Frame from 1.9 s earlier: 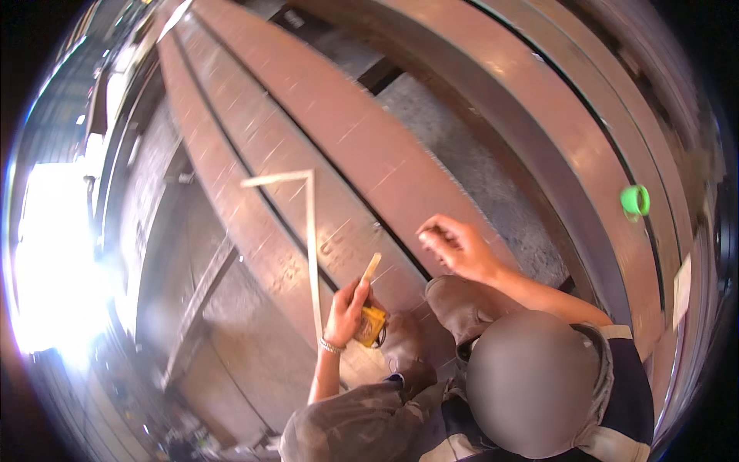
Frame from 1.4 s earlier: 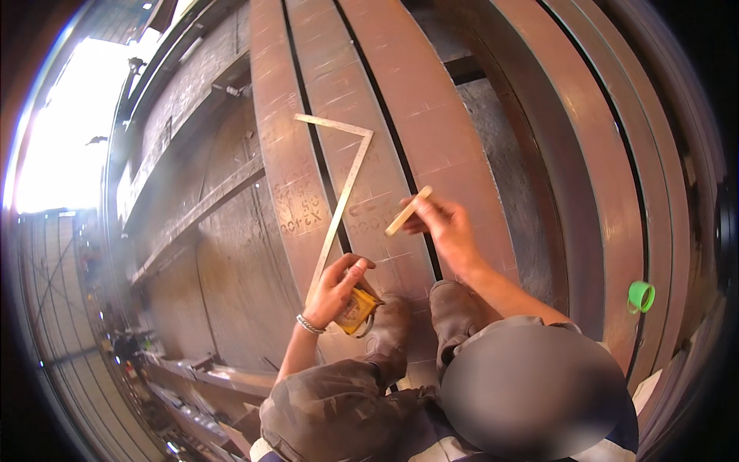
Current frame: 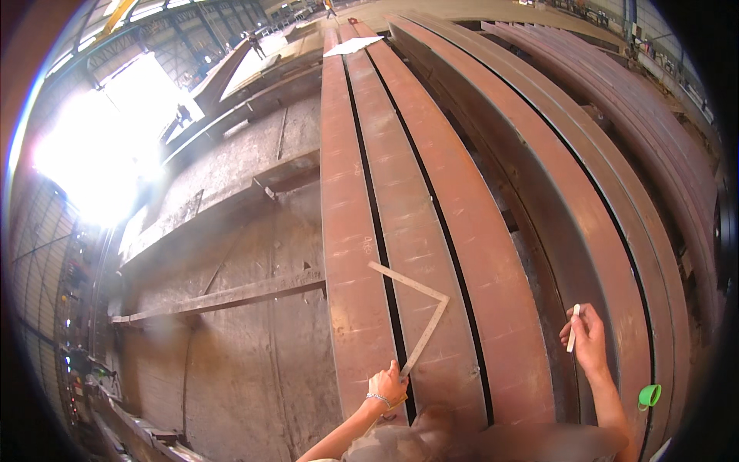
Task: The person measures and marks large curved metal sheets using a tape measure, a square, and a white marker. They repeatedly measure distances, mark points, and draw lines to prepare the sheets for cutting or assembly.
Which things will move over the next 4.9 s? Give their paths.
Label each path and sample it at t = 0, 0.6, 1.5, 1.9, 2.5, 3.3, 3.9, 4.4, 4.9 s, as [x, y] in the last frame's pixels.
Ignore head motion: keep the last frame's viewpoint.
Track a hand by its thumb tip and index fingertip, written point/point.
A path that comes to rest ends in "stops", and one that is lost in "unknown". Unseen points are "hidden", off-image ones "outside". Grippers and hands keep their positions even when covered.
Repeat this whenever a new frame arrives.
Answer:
yellow tape measure: [389, 410] [397, 402] [354, 401] [397, 407] [286, 397] [320, 348] [334, 313] [349, 305] [378, 306]
metal L-shaped square: [431, 327] [433, 325] [337, 315] [406, 308] [469, 147] [563, 275] [576, 342] [547, 342] [527, 320]
white marker stick: [573, 328] [603, 310] [452, 291] [416, 327] [468, 191] [563, 222] [569, 377] [548, 368] [553, 309]
left hand: [407, 378]/[394, 368] [405, 377]/[400, 368] [349, 377]/[342, 373] [405, 379]/[397, 372] [267, 361]/[274, 358] [310, 330]/[323, 331] [328, 295]/[336, 294] [344, 294]/[351, 292] [386, 300]/[385, 294]
right hand: [575, 314]/[570, 315] [601, 294]/[597, 294] [446, 291]/[458, 297] [397, 334]/[400, 341] [464, 167]/[462, 180] [543, 218]/[550, 228] [560, 370]/[564, 375] [539, 364]/[547, 369] [540, 304]/[548, 307]

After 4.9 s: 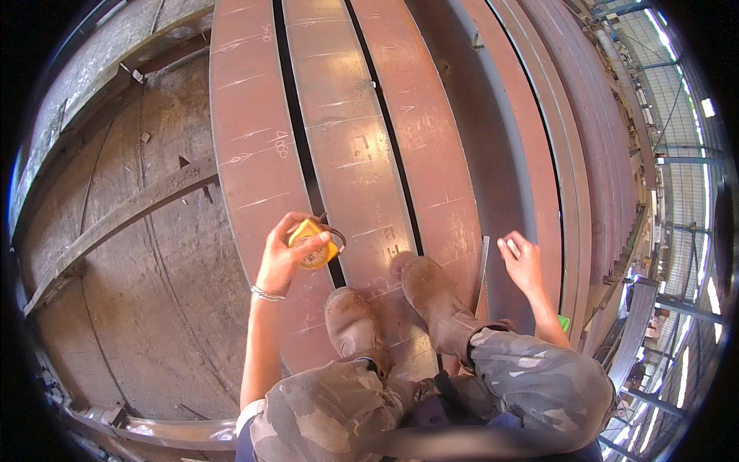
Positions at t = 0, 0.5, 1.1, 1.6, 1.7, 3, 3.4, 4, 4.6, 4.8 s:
yellow tape measure: [313, 244] [364, 281] [289, 271] [300, 263] stops
white marker stick: [513, 248] [389, 252] [415, 227] [410, 224] [409, 224] [381, 220] [375, 220] [375, 221] [372, 151] [378, 156]
left hand: [327, 236]/[318, 222] [374, 287]/[361, 264] [291, 275]/[304, 255] [301, 270]/[307, 258] [301, 270]/[306, 259] [305, 260]/[303, 256] stops
right hand: [500, 240]/[506, 244] [365, 268]/[380, 271] [405, 224]/[411, 230] [408, 226]/[416, 228] [408, 226]/[416, 227] [380, 229]/[383, 231] [381, 226]/[383, 230] [377, 229]/[383, 232] [370, 149]/[374, 151] [368, 155]/[370, 154]

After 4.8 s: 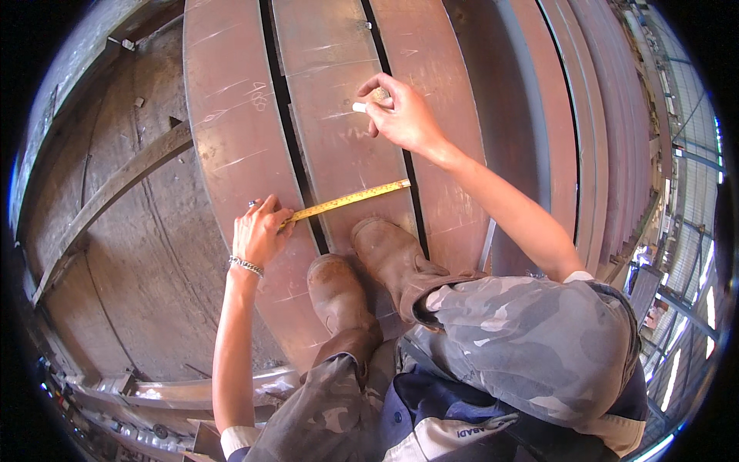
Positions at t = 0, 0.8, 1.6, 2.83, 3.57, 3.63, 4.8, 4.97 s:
yellow tape measure: [286, 221] [204, 268] [212, 260] [212, 259] [181, 196] stops
white marker stick: [369, 105] [353, 125] [279, 212] [272, 177] [328, 98] [328, 99] [254, 142] [254, 140]
left hand: [288, 223]/[289, 214] [207, 272]/[206, 266] [210, 264]/[210, 259] [211, 262]/[210, 256] [179, 200]/[179, 192] stops
right hand: [356, 104]/[361, 103] [339, 126]/[340, 145] [269, 220]/[275, 224] [259, 180]/[265, 178] [312, 93]/[314, 100] [311, 95]/[313, 102] [245, 150]/[252, 155] [244, 149]/[252, 153]

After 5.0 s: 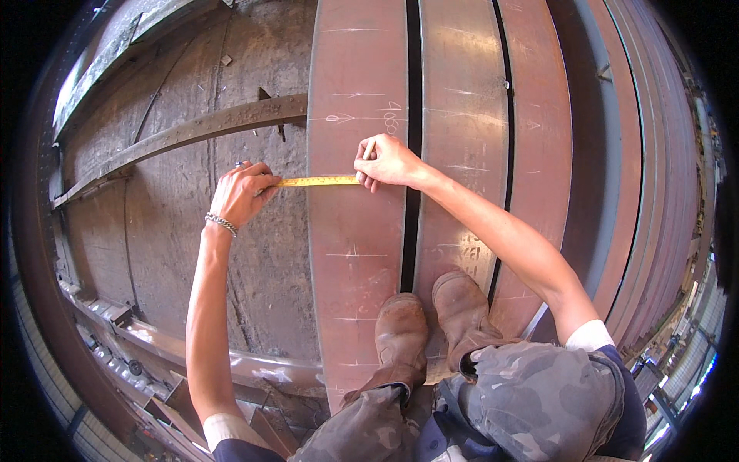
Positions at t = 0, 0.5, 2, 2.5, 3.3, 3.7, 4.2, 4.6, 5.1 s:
yellow tape measure: [275, 184] [275, 184] [376, 170] [374, 168] [373, 168] [373, 168] [373, 169] [373, 168] [388, 144]
white marker stick: [366, 157] [363, 158] [540, 140] [532, 140] [470, 154] [466, 154] [466, 154] [465, 151] [542, 126]
left hand: [271, 188]/[275, 180] [274, 188]/[276, 179] [374, 174]/[376, 168] [373, 172]/[374, 165] [372, 173]/[373, 166] [372, 173]/[374, 167] [372, 173]/[373, 168] [372, 173]/[373, 168] [383, 147]/[386, 141]
right hand: [354, 163]/[360, 169] [354, 164]/[361, 169] [534, 129]/[529, 134] [525, 130]/[522, 134] [459, 156]/[462, 162] [456, 160]/[461, 166] [456, 161]/[460, 167] [459, 147]/[463, 149] [532, 115]/[529, 120]

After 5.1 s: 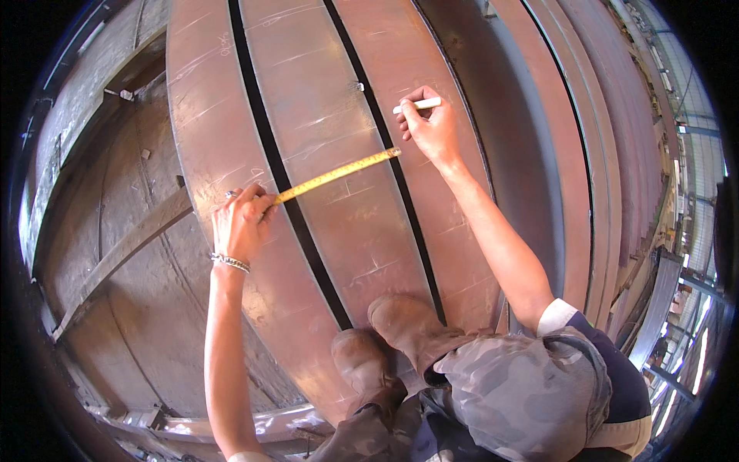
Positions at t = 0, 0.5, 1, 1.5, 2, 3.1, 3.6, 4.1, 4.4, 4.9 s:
yellow tape measure: [273, 202] [256, 184] stops
white marker stick: [418, 105] [426, 106] [420, 109] [417, 108] hidden [368, 115] [364, 116] [340, 101] [313, 129] [305, 136]
left hand: [269, 207]/[270, 200] [255, 187]/[257, 180] stops

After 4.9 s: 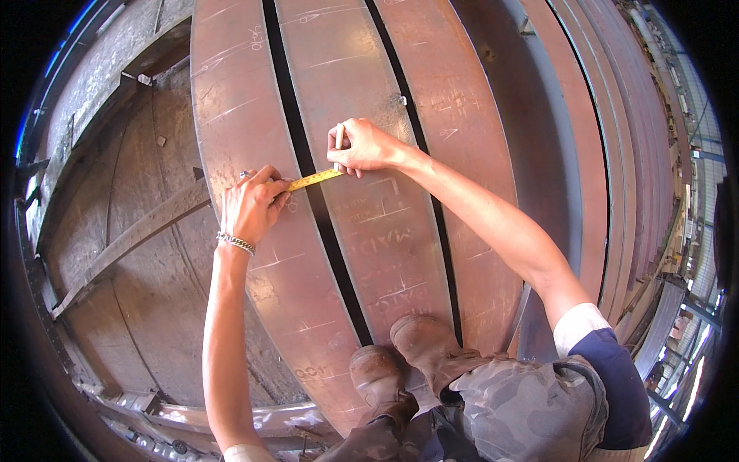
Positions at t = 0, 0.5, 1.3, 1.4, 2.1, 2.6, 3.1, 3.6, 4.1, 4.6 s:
yellow tape measure: [284, 189] [284, 189] [222, 229] [210, 241] [202, 240] stops
white marker stick: [339, 144] [331, 131] [362, 101] [356, 106] [336, 128] [309, 154] [300, 169] [298, 170] [291, 138] [269, 153]
left hand: [283, 194]/[285, 187] [284, 194]/[286, 187] [223, 232]/[223, 223] [212, 244]/[210, 235] [203, 244]/[203, 237] stops
right hand: [331, 154]/[339, 161] [323, 145]/[331, 146] [341, 104]/[339, 110] [336, 108]/[335, 115] [317, 132]/[320, 139] [296, 160]/[300, 166] [291, 179]/[298, 182] [289, 181]/[297, 184] [279, 143]/[285, 143] [257, 161]/[263, 167]

